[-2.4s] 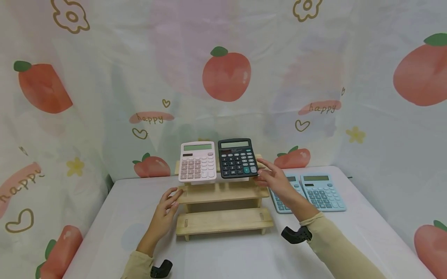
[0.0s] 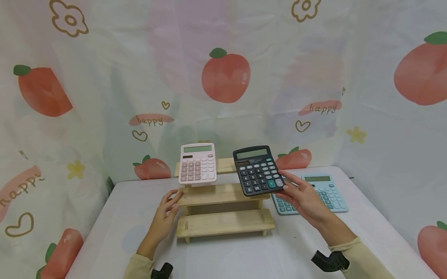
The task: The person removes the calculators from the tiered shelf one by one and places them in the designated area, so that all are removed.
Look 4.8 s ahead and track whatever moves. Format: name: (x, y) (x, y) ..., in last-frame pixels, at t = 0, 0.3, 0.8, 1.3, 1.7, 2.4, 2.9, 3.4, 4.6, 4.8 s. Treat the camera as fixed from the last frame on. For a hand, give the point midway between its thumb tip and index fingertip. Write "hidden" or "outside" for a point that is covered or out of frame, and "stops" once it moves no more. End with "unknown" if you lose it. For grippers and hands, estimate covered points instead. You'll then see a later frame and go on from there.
black calculator: (258, 170) (260, 173) (265, 182) (268, 188) (275, 191) (288, 198) (298, 206) (304, 217) (306, 229) (307, 229)
right hand: (287, 177) (290, 181) (295, 189) (298, 195) (305, 199) (321, 207) (331, 216) (337, 228) (339, 239) (340, 240)

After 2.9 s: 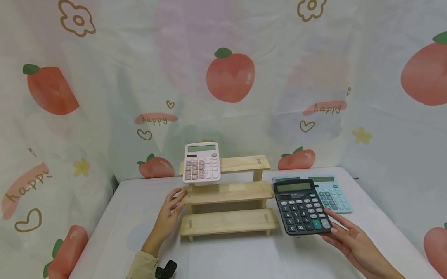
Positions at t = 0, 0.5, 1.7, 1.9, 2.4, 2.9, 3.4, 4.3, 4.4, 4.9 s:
black calculator: (302, 206) (308, 217) (310, 229) (311, 229) (312, 230) stops
right hand: (335, 217) (341, 228) (343, 240) (344, 240) (344, 239) (344, 244) (344, 245) (345, 245) (345, 243) (343, 227)

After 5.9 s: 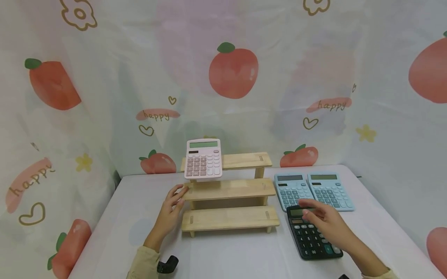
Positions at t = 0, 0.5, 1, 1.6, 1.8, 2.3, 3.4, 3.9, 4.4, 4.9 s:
right hand: (306, 204) (290, 199) (277, 195) (268, 192) (264, 190) (251, 180) (229, 167) (230, 168) stops

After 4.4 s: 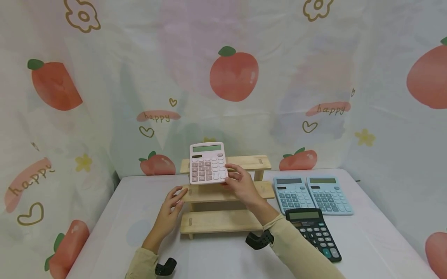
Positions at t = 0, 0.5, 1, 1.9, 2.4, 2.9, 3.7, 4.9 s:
pink calculator: (209, 163) (208, 163) (212, 166) (223, 178) (231, 182) (241, 184) (254, 188) (274, 197)
right hand: (233, 171) (233, 171) (239, 174) (252, 185) (260, 190) (270, 192) (284, 197) (304, 206)

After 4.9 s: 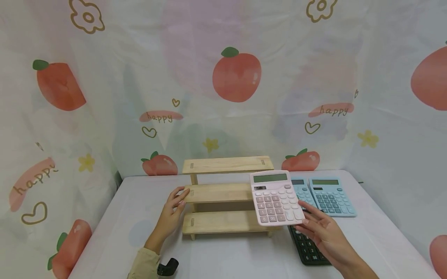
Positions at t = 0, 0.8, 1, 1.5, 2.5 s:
pink calculator: (277, 198) (291, 202) (295, 203) (302, 205) (319, 211)
right hand: (306, 208) (323, 214) (327, 215) (334, 217) (350, 224)

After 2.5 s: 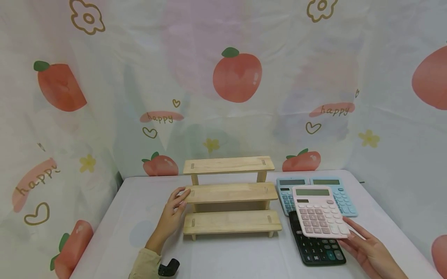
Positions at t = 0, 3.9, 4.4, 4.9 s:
pink calculator: (320, 212) hidden hidden (356, 230)

